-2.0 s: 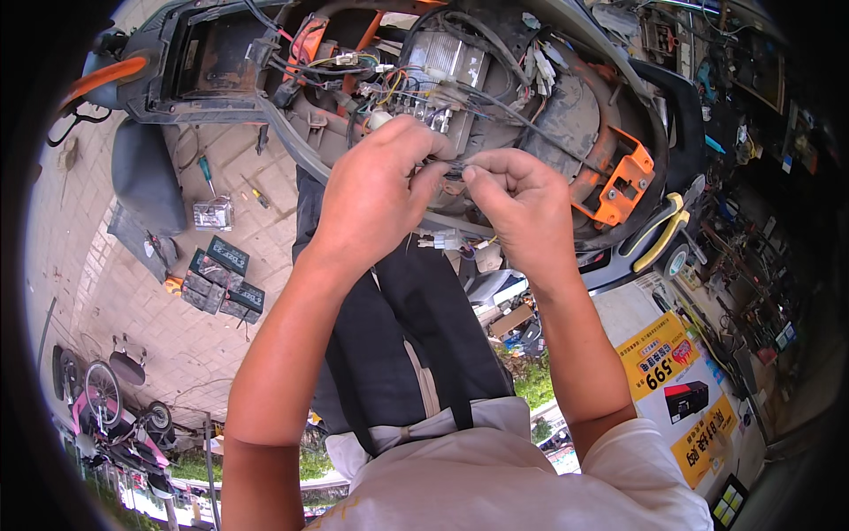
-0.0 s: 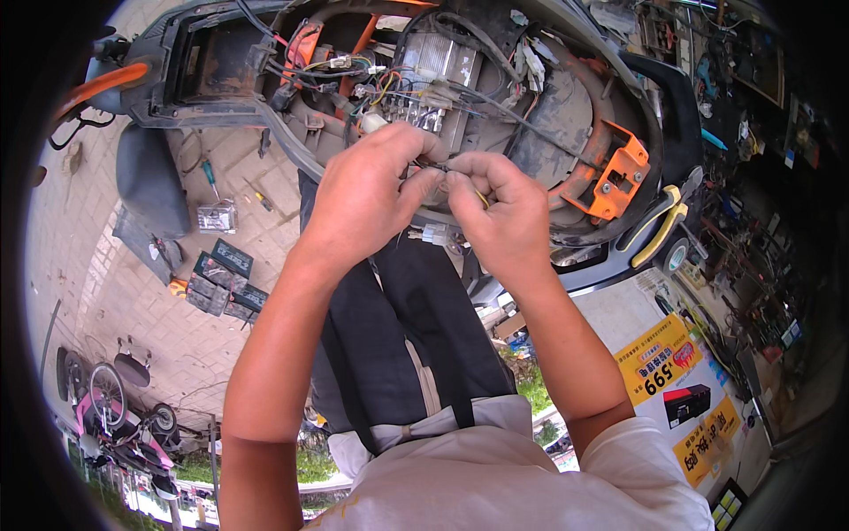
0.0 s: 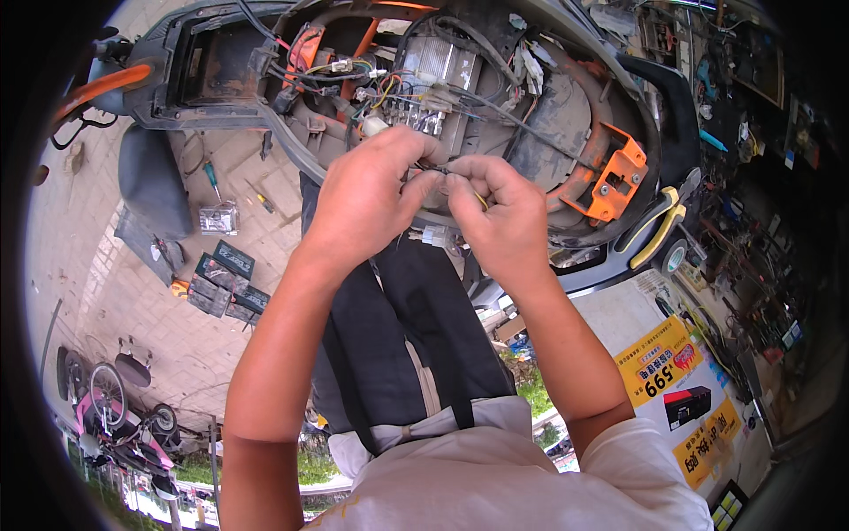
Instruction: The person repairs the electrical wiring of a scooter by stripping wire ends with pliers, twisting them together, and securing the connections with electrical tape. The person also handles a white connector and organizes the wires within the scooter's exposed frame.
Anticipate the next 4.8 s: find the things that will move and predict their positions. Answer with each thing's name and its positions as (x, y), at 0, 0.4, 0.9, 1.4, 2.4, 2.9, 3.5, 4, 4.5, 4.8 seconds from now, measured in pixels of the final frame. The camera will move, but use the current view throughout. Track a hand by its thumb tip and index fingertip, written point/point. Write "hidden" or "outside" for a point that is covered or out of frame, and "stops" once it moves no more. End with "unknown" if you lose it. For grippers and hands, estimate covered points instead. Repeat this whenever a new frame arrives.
short yellow and black wire piece with plug: (448, 173) (447, 171) (437, 175) (443, 167) (439, 170) (439, 167) (432, 163) (434, 167) (437, 169) (429, 169)
left hand: (430, 180)/(430, 162) (427, 174)/(423, 160) (425, 184)/(418, 172) (426, 172)/(419, 165) (420, 169)/(425, 156) (418, 166)/(416, 155) (414, 165)/(418, 152) (411, 171)/(416, 161) (416, 169)/(416, 149) (416, 172)/(428, 156)
right hand: (453, 186)/(455, 171) (457, 187)/(469, 183) (448, 191)/(464, 188) (452, 180)/(468, 177) (450, 182)/(463, 178) (451, 180)/(462, 172) (445, 183)/(455, 172) (445, 184)/(460, 181) stops

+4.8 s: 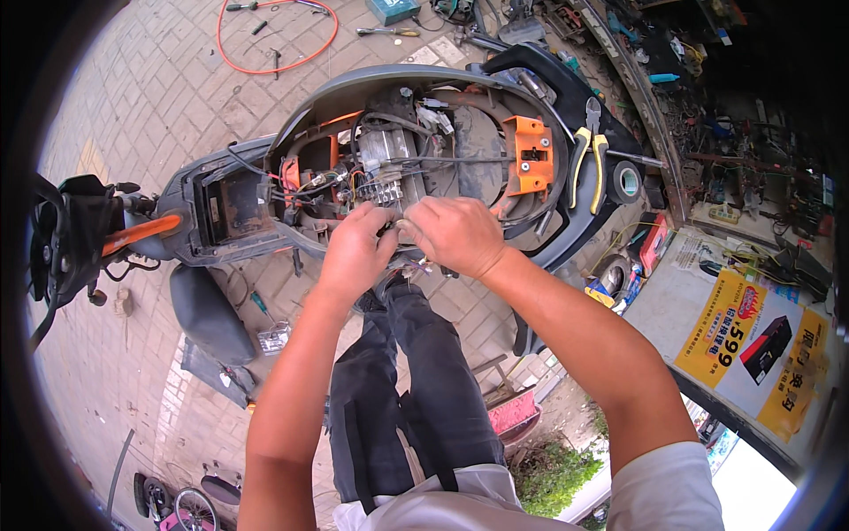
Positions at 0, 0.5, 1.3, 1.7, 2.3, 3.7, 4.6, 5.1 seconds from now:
left hand: (389, 230)/(393, 216) (389, 228)/(388, 223) (381, 221)/(381, 224) (392, 225)/(384, 228) (375, 223)/(376, 208) (385, 222)/(382, 222) (386, 226)/(391, 211) (375, 216)/(381, 216)

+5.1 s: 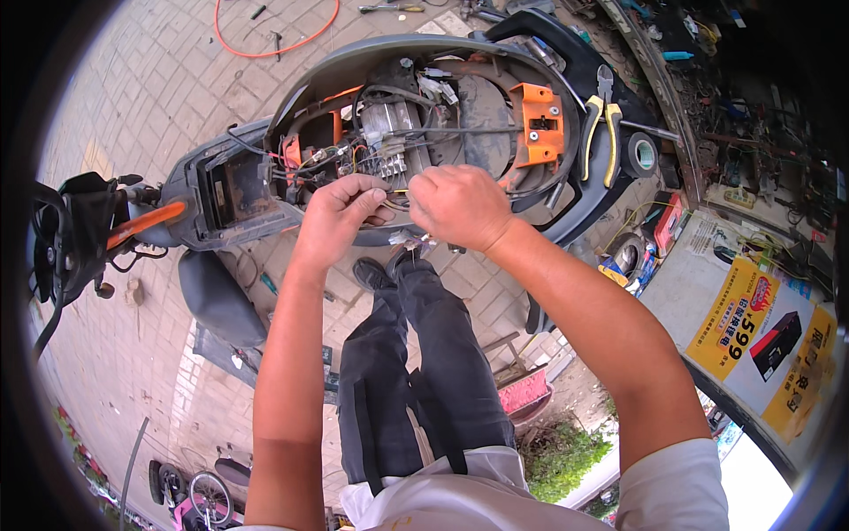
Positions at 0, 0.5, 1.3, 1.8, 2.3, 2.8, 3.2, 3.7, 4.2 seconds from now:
left hand: (377, 191)/(383, 190) (285, 201)/(299, 204) (295, 352)/(291, 345) (380, 208)/(385, 193) (372, 216)/(366, 212) (375, 213)/(372, 187) (382, 206)/(372, 201) (383, 186)/(359, 201) (377, 199)/(384, 185)

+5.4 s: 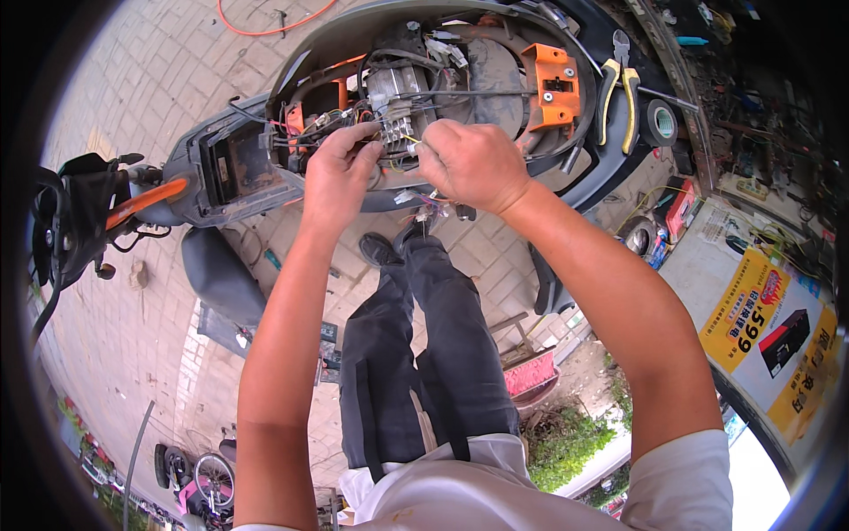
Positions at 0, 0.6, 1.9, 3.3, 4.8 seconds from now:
short yellow and black wire piece with plug: (414, 139) (401, 202) (336, 338) (296, 321) (296, 321)
left hand: (376, 145)/(373, 126) (360, 230)/(381, 228) (335, 338)/(344, 329) (317, 311)/(320, 303) (316, 322)/(320, 314)
right hand: (418, 156)/(438, 149) (417, 220)/(429, 213) (346, 337)/(340, 329) (297, 280)/(300, 279) (301, 276)/(308, 276)

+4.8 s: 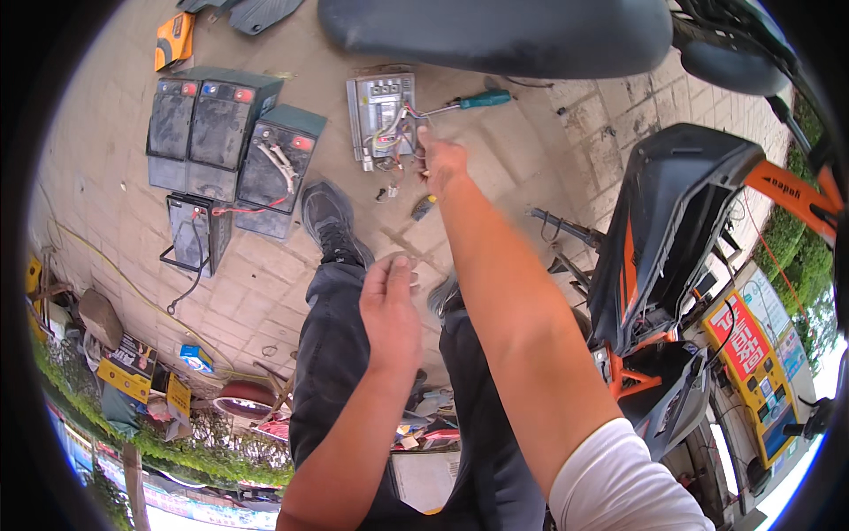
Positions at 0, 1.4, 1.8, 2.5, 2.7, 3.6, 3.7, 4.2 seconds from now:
white connector with yellow wire: hidden hidden (640, 446) (630, 442) (633, 442) (638, 441) (640, 439) (650, 432)
left hand: (399, 258)/(406, 254) (652, 412)/(650, 394) (648, 418)/(649, 403) (650, 416)/(647, 407) (648, 418)/(649, 406) (641, 438)/(644, 434) (641, 436)/(644, 433) (646, 432)/(651, 430)
right hand: (416, 131)/(416, 149) (627, 462)/(627, 462) (633, 461)/(633, 458) (630, 445)/(628, 434) (632, 444)/(631, 437) (639, 443)/(636, 435) (641, 440)/(637, 432) (648, 422)/(650, 422)

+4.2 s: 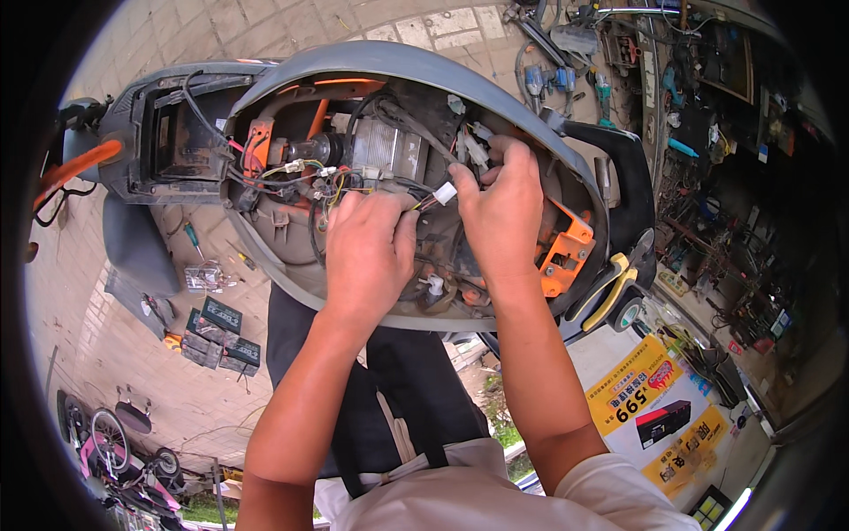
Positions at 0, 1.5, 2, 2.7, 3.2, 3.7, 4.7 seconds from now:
white connector with yellow wire: (444, 194) (425, 205) (431, 186) (434, 175) (435, 166) stops
translucent white socket connector: (474, 149) (440, 128) (446, 154) (446, 148) stops
left hand: (408, 217)/(408, 205) (398, 223)/(400, 207) (410, 209)/(406, 199) (419, 194)/(413, 190) (427, 187)/(416, 182) stops
right hand: (464, 166)/(494, 149) (459, 127)/(438, 132) (446, 162)/(434, 161) (452, 151)/(437, 159) (452, 138)/(440, 155) (447, 140)/(434, 153) (456, 134)/(434, 150)

